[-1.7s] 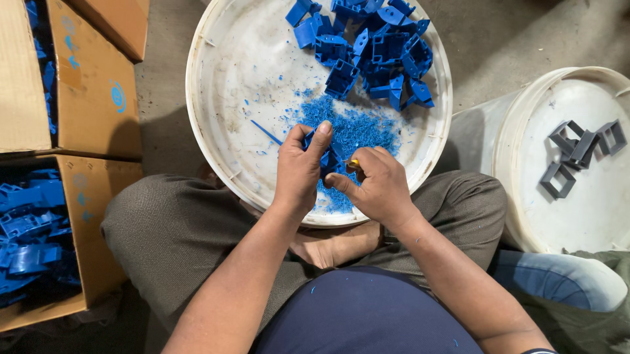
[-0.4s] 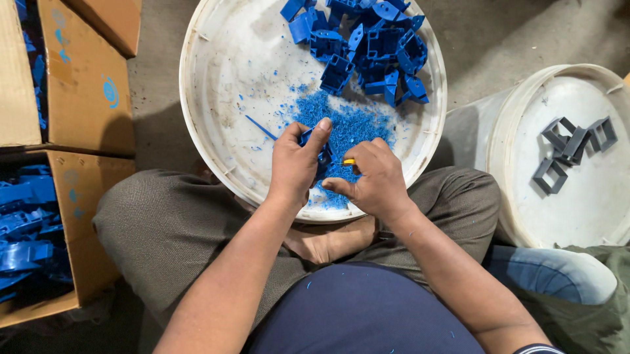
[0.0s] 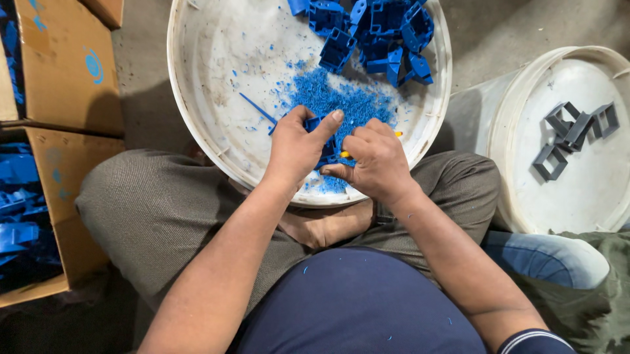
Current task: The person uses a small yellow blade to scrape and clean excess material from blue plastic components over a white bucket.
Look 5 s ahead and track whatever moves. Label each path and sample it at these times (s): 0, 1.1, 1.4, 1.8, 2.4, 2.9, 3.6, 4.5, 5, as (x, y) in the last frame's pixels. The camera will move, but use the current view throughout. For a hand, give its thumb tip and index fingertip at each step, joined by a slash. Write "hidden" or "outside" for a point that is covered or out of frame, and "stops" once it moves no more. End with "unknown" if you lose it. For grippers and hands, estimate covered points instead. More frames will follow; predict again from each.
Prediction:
yellow utility knife: (346, 154) (348, 149) (347, 148) (346, 148) (360, 146) (364, 138) (344, 147) (340, 156) (340, 152)
left hand: (339, 117)/(319, 132) (331, 109)/(325, 123) (333, 109)/(326, 123) (332, 107)/(324, 123) (329, 105)/(331, 107) (326, 123)/(332, 115) (326, 125)/(326, 123) stops
right hand: (319, 177)/(353, 157) (318, 174)/(347, 151) (317, 173)/(346, 153) (317, 173)/(348, 154) (331, 157)/(347, 148) (342, 149)/(348, 142) (313, 184)/(348, 156) (310, 177)/(345, 164) (310, 177)/(345, 161)

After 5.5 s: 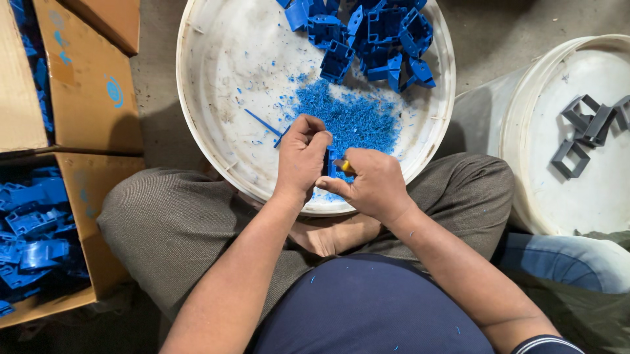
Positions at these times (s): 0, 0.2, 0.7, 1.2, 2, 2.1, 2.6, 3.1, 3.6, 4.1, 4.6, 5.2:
yellow utility knife: (345, 165) (345, 166) (345, 168) (345, 173) (367, 150) (369, 148) (359, 146) (356, 150) (354, 154) (353, 155) (351, 161) (355, 152)
blue plastic component: (330, 165) (331, 164) (331, 163) (330, 161) (336, 154) (338, 157) (334, 158) (333, 159) (332, 161) (332, 162) (328, 147) (333, 137)
left hand: (328, 135)/(325, 133) (330, 136)/(325, 133) (328, 135)/(324, 133) (328, 133)/(324, 134) (332, 121)/(339, 144) (342, 126)/(336, 152) (330, 125)/(332, 146) (333, 126)/(332, 150) (335, 127)/(331, 151) (336, 128)/(330, 152) (320, 120)/(328, 132) (327, 145)/(324, 139)
right hand: (317, 188)/(351, 173) (316, 189)/(354, 176) (317, 187)/(353, 176) (318, 186)/(356, 181) (348, 156)/(357, 161) (349, 151)/(361, 158) (327, 182)/(363, 155) (322, 185)/(359, 157) (324, 182)/(358, 160) (324, 184)/(360, 165) (343, 165)/(351, 168) (329, 164)/(361, 160)

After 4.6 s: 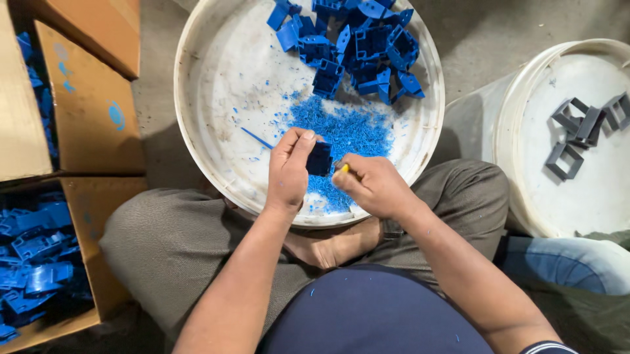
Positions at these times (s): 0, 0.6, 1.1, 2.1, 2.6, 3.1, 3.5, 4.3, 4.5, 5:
yellow utility knife: (343, 170) (345, 161) (347, 157) (335, 170) (326, 174) (330, 176) (330, 176) (356, 161) (349, 161) (345, 166)
blue plastic component: (318, 158) (322, 148) (322, 147) (318, 163) (317, 170) (319, 168) (322, 168) (321, 164) (324, 170) (325, 175)
left hand: (309, 133)/(318, 143) (317, 156)/(313, 151) (318, 154)/(314, 150) (314, 134)/(312, 148) (308, 128)/(302, 155) (317, 130)/(305, 158) (320, 132)/(309, 157) (320, 129)/(321, 147) (326, 134)/(325, 151) (331, 138)/(326, 155)
right hand: (334, 174)/(343, 176) (320, 174)/(352, 168) (320, 171)/(351, 162) (340, 169)/(333, 174) (331, 177)/(328, 172) (327, 181)/(329, 175) (325, 182)/(331, 172) (340, 169)/(343, 153) (319, 199)/(341, 159) (316, 203)/(344, 169)

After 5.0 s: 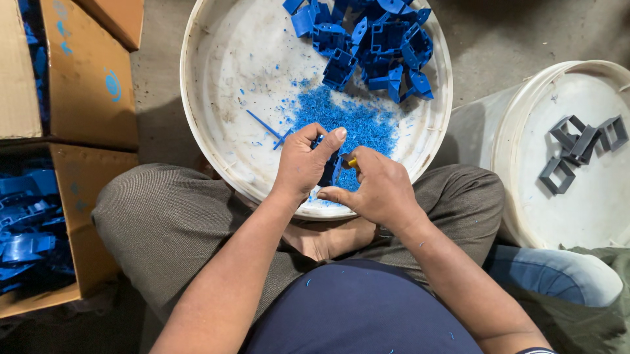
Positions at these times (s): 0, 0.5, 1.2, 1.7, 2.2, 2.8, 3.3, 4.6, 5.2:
yellow utility knife: (352, 162) (350, 164) (344, 175) (346, 171) (347, 171) (348, 174) (345, 178) (347, 177) (350, 171)
blue plastic component: (332, 169) (331, 170) (329, 168) (329, 167) (330, 166) (329, 164) (328, 163) (324, 158) (330, 149)
left hand: (342, 133)/(335, 150) (344, 135)/(333, 153) (343, 132)/(330, 150) (342, 131)/(330, 150) (340, 128)/(331, 147) (339, 125)/(327, 148) (335, 125)/(326, 146) (319, 119)/(317, 141) (314, 118)/(316, 137)
right hand: (320, 197)/(350, 166) (319, 200)/(349, 166) (316, 193)/(346, 177) (315, 194)/(350, 179) (317, 192)/(351, 179) (316, 193)/(352, 179) (316, 189)/(354, 183) (319, 183)/(348, 181) (328, 170)/(349, 182)

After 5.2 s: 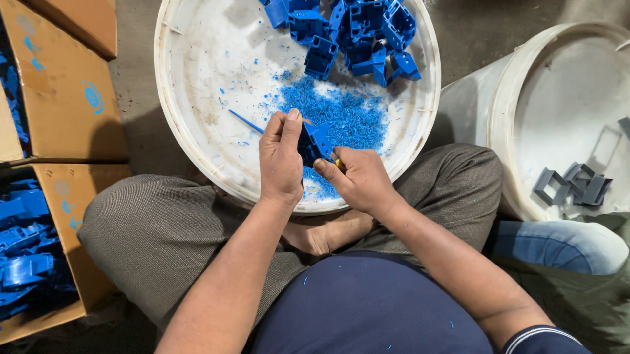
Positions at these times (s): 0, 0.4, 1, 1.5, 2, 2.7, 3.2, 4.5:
yellow utility knife: (339, 163) (337, 158) (333, 159) (334, 179) (347, 156) (336, 175) (344, 159) (367, 163)
blue plastic component: (314, 144) (309, 151) (313, 152) (312, 153) (312, 153) (317, 159) (305, 149) hidden
left hand: (293, 114)/(298, 133) (290, 113)/(296, 137) (297, 114)/(298, 141) (299, 114)/(298, 140) (298, 117)/(304, 127) (297, 112)/(308, 141) (260, 117)/(299, 125) (322, 152)/(300, 134)
right hand: (316, 166)/(339, 175) (307, 180)/(332, 160) (306, 183)/(336, 164) (311, 190)/(341, 190) (316, 176)/(339, 161) (314, 184)/(344, 184) (315, 184)/(334, 167) (353, 153)/(347, 153)

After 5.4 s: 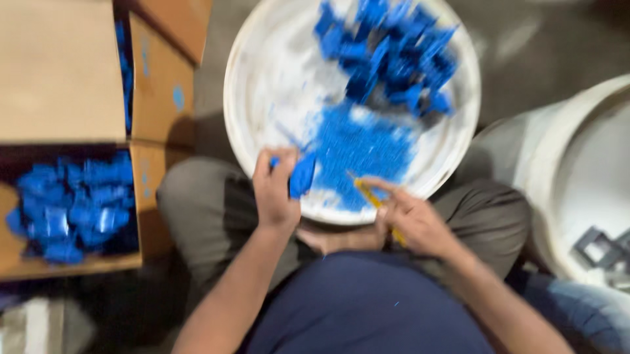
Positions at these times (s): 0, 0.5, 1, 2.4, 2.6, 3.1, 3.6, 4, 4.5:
yellow utility knife: (374, 200) (343, 211) (332, 219) (350, 224) (347, 224) (348, 197) (347, 211) (340, 212) (349, 209)
blue plastic component: (300, 173) (311, 192) (312, 194) (315, 200) (314, 201) (318, 182) (315, 191) stops
left hand: (298, 171)/(301, 163) (303, 177)/(298, 183) (305, 180)/(300, 183) (311, 185)/(304, 188) (313, 185)/(305, 187) (312, 175)/(306, 165) (310, 175)/(305, 180) stops
right hand: (383, 220)/(368, 199) (349, 222)/(336, 203) (344, 227)/(330, 215) (351, 232)/(340, 212) (350, 233)/(340, 215) (353, 211)/(348, 190) (353, 221)/(345, 199) (351, 224)/(341, 205) (354, 221)/(347, 204)

